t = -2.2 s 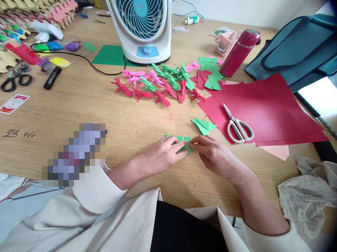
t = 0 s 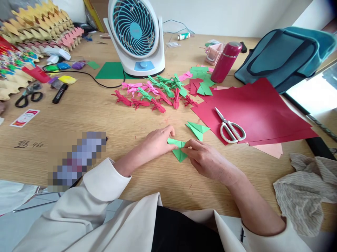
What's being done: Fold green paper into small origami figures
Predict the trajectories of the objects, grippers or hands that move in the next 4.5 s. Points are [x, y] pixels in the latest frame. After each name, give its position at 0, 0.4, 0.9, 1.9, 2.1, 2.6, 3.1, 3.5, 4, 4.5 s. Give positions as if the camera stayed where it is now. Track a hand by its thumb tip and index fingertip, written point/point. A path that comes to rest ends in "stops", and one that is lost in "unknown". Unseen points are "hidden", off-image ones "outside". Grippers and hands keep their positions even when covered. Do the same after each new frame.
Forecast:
left hand: [176, 146]/[173, 137] [177, 146]/[179, 129] [181, 146]/[183, 127] [182, 142]/[182, 142] [182, 141]/[181, 142] [181, 140]/[181, 141] [180, 138]/[177, 140] [176, 134]/[175, 137] [173, 129]/[173, 138] [179, 144]/[179, 141]

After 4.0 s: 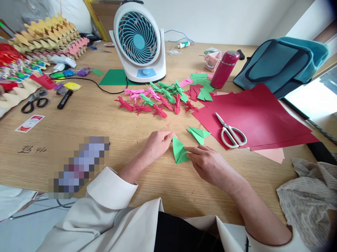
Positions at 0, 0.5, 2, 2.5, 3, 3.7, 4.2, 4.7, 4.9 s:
green folded origami paper: [180, 151] [182, 155] [184, 154] [183, 157] [183, 157] [184, 155] stops
left hand: [175, 134]/[174, 142] [180, 149]/[181, 146] [177, 157]/[183, 154] [175, 158]/[183, 156] [174, 158]/[184, 157] [174, 159]/[185, 155] [177, 157]/[183, 150] stops
right hand: [194, 159]/[188, 162] [194, 159]/[188, 161] [196, 156]/[188, 155] [192, 158]/[186, 157] [193, 162]/[184, 162] [193, 164]/[182, 164] stops

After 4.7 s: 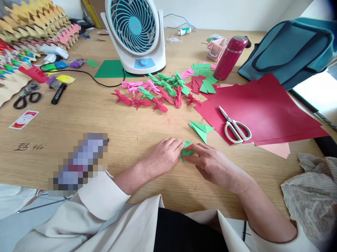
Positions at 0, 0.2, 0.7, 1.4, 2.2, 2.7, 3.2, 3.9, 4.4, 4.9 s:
left hand: [180, 153]/[184, 145] [180, 153]/[185, 144] [176, 145]/[181, 145] [173, 151]/[182, 145] [163, 157]/[176, 152] [181, 150]/[179, 146] [184, 153]/[182, 148] [191, 144]/[187, 149] [190, 141]/[185, 147] [190, 138]/[184, 144]
right hand: [196, 160]/[185, 161] [196, 159]/[185, 162] [197, 160]/[183, 161] [196, 159]/[185, 160] [196, 159]/[185, 161] [197, 159]/[184, 161] [196, 146]/[190, 143] [192, 147]/[194, 151] [189, 147]/[195, 151] [181, 157]/[187, 158]

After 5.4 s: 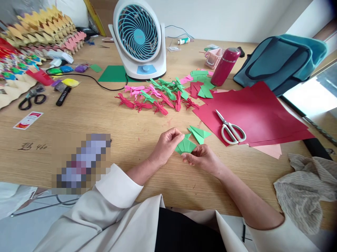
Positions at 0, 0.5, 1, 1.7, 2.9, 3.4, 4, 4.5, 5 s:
green folded origami paper: [185, 146] [188, 140] [189, 138] [185, 142] [180, 155] [181, 155] [181, 152] [180, 155] [179, 155]
left hand: [185, 135]/[179, 141] [184, 134]/[179, 142] [185, 134]/[175, 142] [180, 130]/[182, 139] [178, 156]/[181, 155] [174, 159]/[182, 152] [175, 160]/[182, 156] [181, 153]/[180, 154] [177, 151]/[179, 154]
right hand: [181, 156]/[184, 163] [182, 152]/[185, 157] [188, 145]/[191, 155] [190, 146]/[190, 142] [187, 153]/[184, 155] [188, 158]/[184, 155] [187, 156]/[185, 159] [188, 153]/[188, 156] [186, 151]/[189, 155]

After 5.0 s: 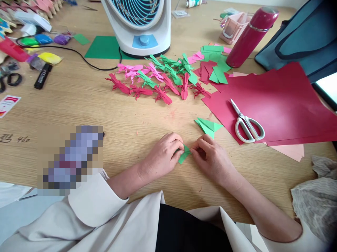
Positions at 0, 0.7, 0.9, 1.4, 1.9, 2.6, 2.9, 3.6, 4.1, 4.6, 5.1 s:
green folded origami paper: [184, 154] [186, 152] [187, 152] [186, 154] [185, 154] [187, 152] [184, 154] [185, 151] [185, 150] [183, 148] [183, 147]
left hand: [181, 149]/[184, 153] [184, 150]/[184, 151] [184, 150]/[183, 151] [184, 149]/[183, 151] [183, 149]/[184, 151] [183, 149]/[183, 151] [178, 154]/[185, 152] [177, 160]/[187, 153] stops
right hand: [193, 149]/[196, 154] [194, 149]/[195, 152] [199, 157]/[193, 156] [196, 160]/[189, 155] [194, 152]/[195, 156] [194, 150]/[197, 154] [194, 150]/[198, 154] [195, 150]/[200, 155] [198, 152]/[195, 151] [197, 163]/[189, 152] [203, 164]/[192, 151]

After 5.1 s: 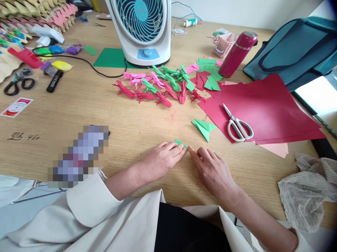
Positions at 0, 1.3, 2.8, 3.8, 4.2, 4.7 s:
green folded origami paper: [182, 145] [183, 148] [189, 147] [187, 150] [189, 148] [189, 147]
left hand: [175, 157]/[186, 150] [184, 152]/[184, 144] [194, 147]/[186, 149] [194, 141]/[187, 144] [194, 141]/[193, 139] [192, 142]/[190, 137]
right hand: [199, 160]/[190, 149] [198, 140]/[190, 137] [199, 137]/[202, 148] [186, 147]/[188, 148] [189, 144]/[190, 148] [187, 146]/[191, 149]

